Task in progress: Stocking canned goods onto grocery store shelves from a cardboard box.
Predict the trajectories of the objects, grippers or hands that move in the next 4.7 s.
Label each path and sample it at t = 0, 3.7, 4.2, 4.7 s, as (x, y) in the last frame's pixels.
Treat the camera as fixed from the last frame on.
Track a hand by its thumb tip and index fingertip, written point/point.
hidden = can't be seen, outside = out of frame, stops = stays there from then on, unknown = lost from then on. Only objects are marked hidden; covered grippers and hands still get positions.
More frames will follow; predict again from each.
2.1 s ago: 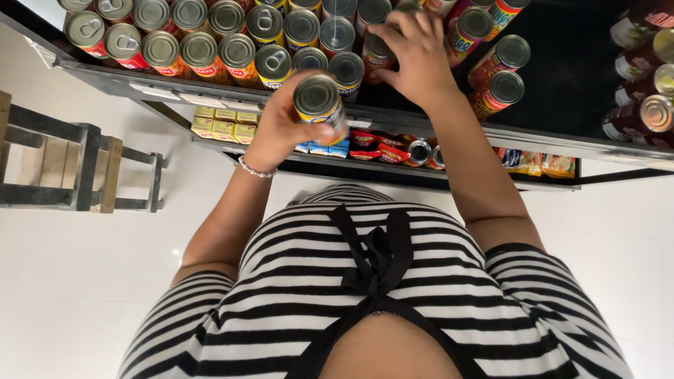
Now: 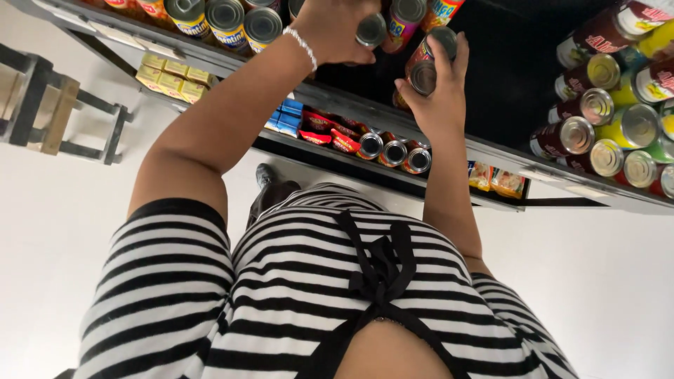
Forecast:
red corned beef can: hidden (440, 30) (439, 8) outside
dark red label can: (369, 32) hidden hidden outside
right hand: (399, 84)/(430, 39) outside outside outside

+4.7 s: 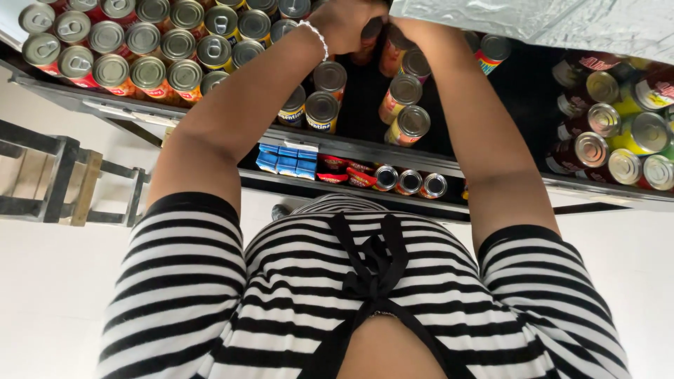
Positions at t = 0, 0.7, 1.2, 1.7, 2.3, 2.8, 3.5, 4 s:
red corned beef can: (419, 38) (394, 8) (376, 58) (360, 59) (355, 59) (355, 59) hidden hidden
dark red label can: (366, 40) (355, 29) (364, 33) (363, 22) hidden hidden hidden hidden
left hand: (361, 43)/(382, 19) (349, 39)/outside (351, 30)/(365, 1) (353, 22)/outside (336, 115)/(329, 116) (278, 155)/(282, 144) (11, 307)/(17, 299) outside
right hand: (390, 4)/outside outside (367, 75)/(372, 34) (358, 88)/(362, 38) (370, 80)/(356, 17) (361, 76)/(362, 23) (155, 155)/(147, 143) outside

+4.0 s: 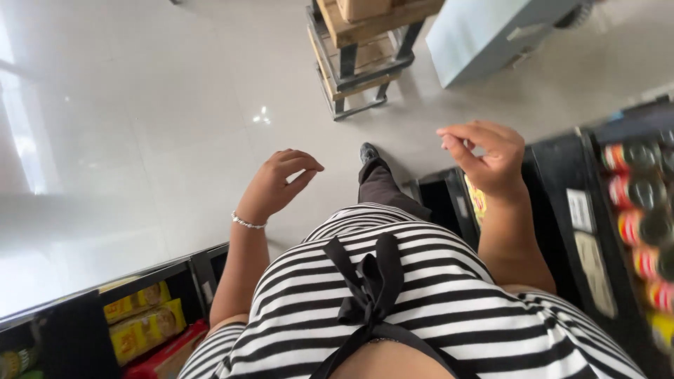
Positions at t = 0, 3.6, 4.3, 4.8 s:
red and cream spicy beef can: hidden outside (236, 130) outside
red and cream spicy beef can: hidden outside (234, 18) (285, 321)
left hand: (315, 173)/(320, 170) outside (235, 178)/(205, 143) outside
right hand: (448, 135)/(443, 130) outside (268, 5)/(217, 29) (298, 307)/(277, 330)

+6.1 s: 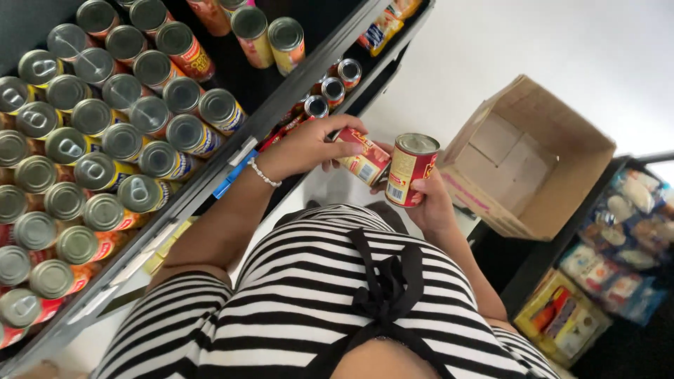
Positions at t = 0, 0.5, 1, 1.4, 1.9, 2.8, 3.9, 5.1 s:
red and cream spicy beef can: (362, 156) outside outside outside hidden hidden hidden hidden
red and cream spicy beef can: (411, 169) outside outside outside outside outside outside hidden
left hand: (358, 152)/(364, 137) outside unknown
right hand: (418, 182)/(390, 145) (471, 19)/outside outside outside outside outside (331, 200)/(321, 202) outside

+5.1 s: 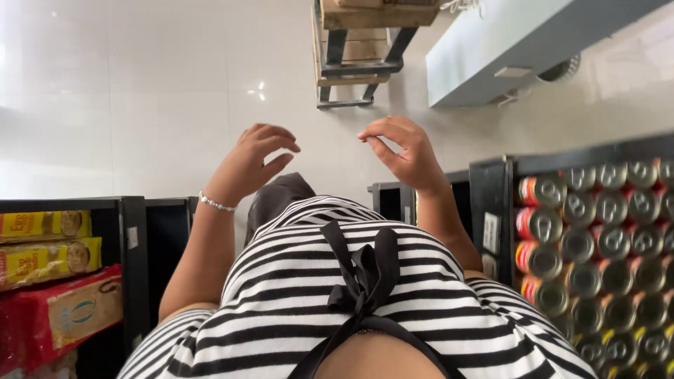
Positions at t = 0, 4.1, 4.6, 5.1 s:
left hand: (290, 158)/(295, 153) outside outside outside
right hand: (369, 141)/(365, 138) outside outside outside

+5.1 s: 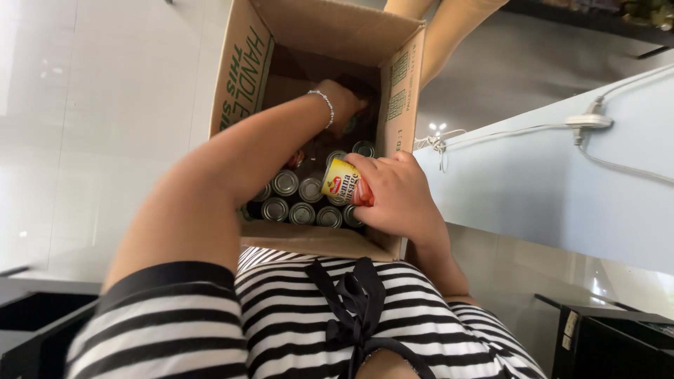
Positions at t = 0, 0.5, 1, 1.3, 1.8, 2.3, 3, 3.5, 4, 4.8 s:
yellow Vienna sausage can: (349, 183) (434, 310) outside outside outside outside outside outside outside outside
cream can with red stripe: hidden (247, 207) outside outside outside outside outside outside outside outside
orange and yellow label can: hidden (186, 255) outside outside outside outside outside outside outside outside
left hand: (336, 136)/(365, 100) (205, 235)/(261, 158) outside outside outside outside outside outside outside outside
right hand: (359, 208)/(347, 162) (388, 324)/(439, 281) outside outside outside outside outside outside outside outside

